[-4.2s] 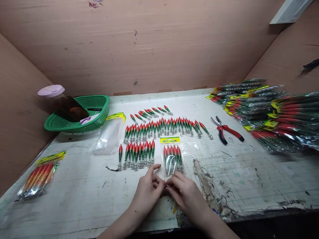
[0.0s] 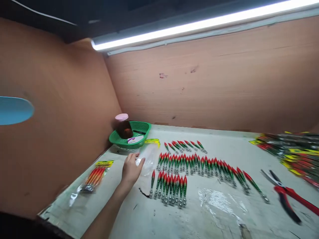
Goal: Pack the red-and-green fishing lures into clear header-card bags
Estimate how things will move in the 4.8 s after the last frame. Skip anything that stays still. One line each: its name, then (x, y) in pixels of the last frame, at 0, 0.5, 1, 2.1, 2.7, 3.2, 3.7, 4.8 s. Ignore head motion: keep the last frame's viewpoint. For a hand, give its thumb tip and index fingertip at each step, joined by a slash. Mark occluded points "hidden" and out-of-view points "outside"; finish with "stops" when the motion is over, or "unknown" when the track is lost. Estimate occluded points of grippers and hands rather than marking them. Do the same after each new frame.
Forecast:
clear bag with yellow header card: (149, 157) (145, 158) (170, 169) (156, 173) (168, 169) (168, 174) (169, 176) (160, 176)
red-and-green fishing lure: (185, 189) (185, 189) (185, 189) (198, 181) (176, 183) (174, 178) (172, 176) (161, 176)
red-and-green fishing lure: (181, 189) (181, 189) (181, 189) (181, 189) (181, 189) (181, 189) (181, 189) (188, 187)
left hand: (144, 158)/(141, 155) (138, 150)/(136, 151) (177, 189)/(171, 181) (163, 171)/(161, 171) (172, 182)/(172, 180) (170, 177)/(178, 182) (171, 183)/(176, 173) (164, 174)/(168, 171)

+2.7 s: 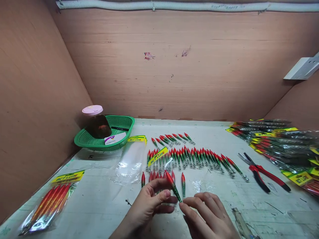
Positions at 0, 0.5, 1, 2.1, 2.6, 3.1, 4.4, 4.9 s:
clear bag with yellow header card: (164, 172) (164, 179) (167, 181) (155, 181) (159, 185) (166, 188) (157, 185) (158, 186)
red-and-green fishing lure: (173, 187) (170, 180) (169, 181) (153, 180) (158, 183) (163, 187) (152, 187) (152, 187)
red-and-green fishing lure: (183, 185) (183, 185) (183, 185) (182, 185) (181, 203) (167, 186) (156, 185) (156, 185)
red-and-green fishing lure: hidden hidden hidden hidden hidden hidden (178, 203) (166, 188)
left hand: (171, 187)/(168, 183) (167, 181)/(175, 184) (170, 190)/(171, 174) (157, 177)/(162, 173) (165, 183)/(172, 182) (174, 195)/(177, 182) (156, 175)/(168, 173) (157, 176)/(168, 175)
right hand: (191, 212)/(181, 209) (188, 208)/(179, 204) (193, 204)/(182, 193) (190, 204)/(186, 204) (207, 230)/(194, 223) (190, 209)/(180, 204) (194, 224)/(183, 215) (187, 218)/(178, 214)

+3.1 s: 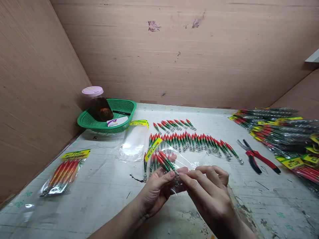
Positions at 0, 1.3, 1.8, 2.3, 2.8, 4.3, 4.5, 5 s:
clear bag with yellow header card: (167, 166) (159, 164) (159, 164) (161, 164) (153, 160) (159, 164) stops
red-and-green fishing lure: (164, 165) (154, 165) (153, 165) (155, 165) (147, 161) (153, 165) stops
red-and-green fishing lure: (168, 163) (158, 163) (158, 163) (159, 163) (152, 158) (157, 163) stops
red-and-green fishing lure: hidden (178, 177) (167, 166) (166, 161) (156, 155) (161, 161) stops
left hand: (174, 171)/(178, 161) (158, 154)/(169, 154) (159, 155)/(169, 155) (162, 158)/(168, 154) (155, 154)/(159, 147) (162, 157)/(167, 153) stops
right hand: (189, 182)/(181, 178) (192, 193)/(182, 186) (185, 189)/(178, 186) (182, 175)/(186, 182) (173, 183)/(169, 179) (182, 177)/(178, 180) (182, 176)/(178, 181) (181, 175)/(182, 181)

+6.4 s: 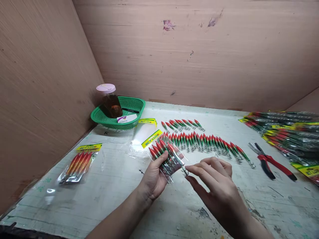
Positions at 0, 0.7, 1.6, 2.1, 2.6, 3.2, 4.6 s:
clear bag with yellow header card: (163, 157) (180, 172) (195, 178) (194, 181) (198, 181) (200, 190) (204, 197)
red-and-green fishing lure: (157, 159) (172, 168) (188, 178) (187, 178) (190, 179) (193, 188) (196, 194)
red-and-green fishing lure: (160, 157) (176, 168) (192, 178) (191, 178) (194, 180) (197, 189) (200, 195)
red-and-green fishing lure: (164, 153) (180, 167) (196, 178) (195, 178) (198, 181) (201, 189) (205, 196)
red-and-green fishing lure: (167, 151) (185, 166) (200, 179) (199, 179) (202, 182) (205, 191) (209, 196)
red-and-green fishing lure: (176, 157) (190, 166) (204, 180) (203, 181) (207, 183) (212, 192) (216, 198)
left hand: (168, 151)/(173, 148) (188, 171)/(191, 169) (199, 205)/(178, 171) (196, 204)/(176, 169) (183, 200)/(194, 197) (187, 221)/(196, 226) (194, 222)/(197, 227)
right hand: (192, 174)/(186, 174) (209, 189)/(200, 193) (190, 212)/(189, 216) (293, 217)/(291, 221) (221, 224)/(207, 215) outside (228, 230)/(226, 236)

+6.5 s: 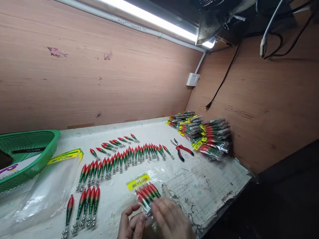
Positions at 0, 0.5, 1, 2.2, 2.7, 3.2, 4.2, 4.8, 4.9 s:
clear bag with yellow header card: (50, 186) (50, 186) (56, 184) (67, 184) (82, 186) (65, 195) (65, 208) (77, 207) (74, 209)
red-and-green fishing lure: (96, 202) (96, 202) (96, 202) hidden (90, 198) (96, 202) (100, 195) (80, 204) (75, 208)

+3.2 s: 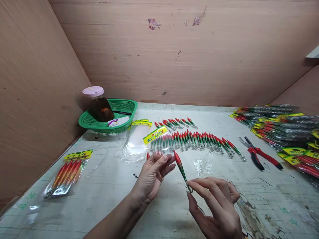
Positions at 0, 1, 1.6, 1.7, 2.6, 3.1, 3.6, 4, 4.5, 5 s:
clear bag with yellow header card: (160, 151) (160, 161) (167, 164) (165, 165) (145, 150) (153, 151) (155, 154) (143, 149) (144, 149) (155, 153)
red-and-green fishing lure: (180, 168) (181, 163) (167, 163) (165, 164) (142, 151) (150, 154) (153, 158) (140, 150) (140, 150) (150, 156)
red-and-green fishing lure: hidden hidden hidden hidden (176, 165) (168, 162) (163, 147) (144, 145) (144, 144) (155, 151)
red-and-green fishing lure: (159, 164) (159, 164) (159, 164) (159, 164) (159, 164) (159, 164) (159, 164) (159, 164) (174, 167) (174, 171)
left hand: (168, 157)/(162, 159) (172, 160)/(169, 161) (178, 165)/(173, 155) (180, 166)/(175, 156) (144, 142)/(156, 138) (156, 147)/(168, 145) (162, 152)/(171, 146) (143, 141)/(149, 131) (143, 141)/(151, 133) (158, 148)/(168, 144)
right hand: (195, 192)/(190, 186) (198, 183)/(197, 172) (191, 182)/(186, 180) (187, 183)/(181, 181) (183, 179)/(181, 176) (181, 185)/(177, 184) (178, 161)/(175, 163) (175, 163)/(171, 162) (183, 179)/(181, 179) (191, 191)/(186, 190)

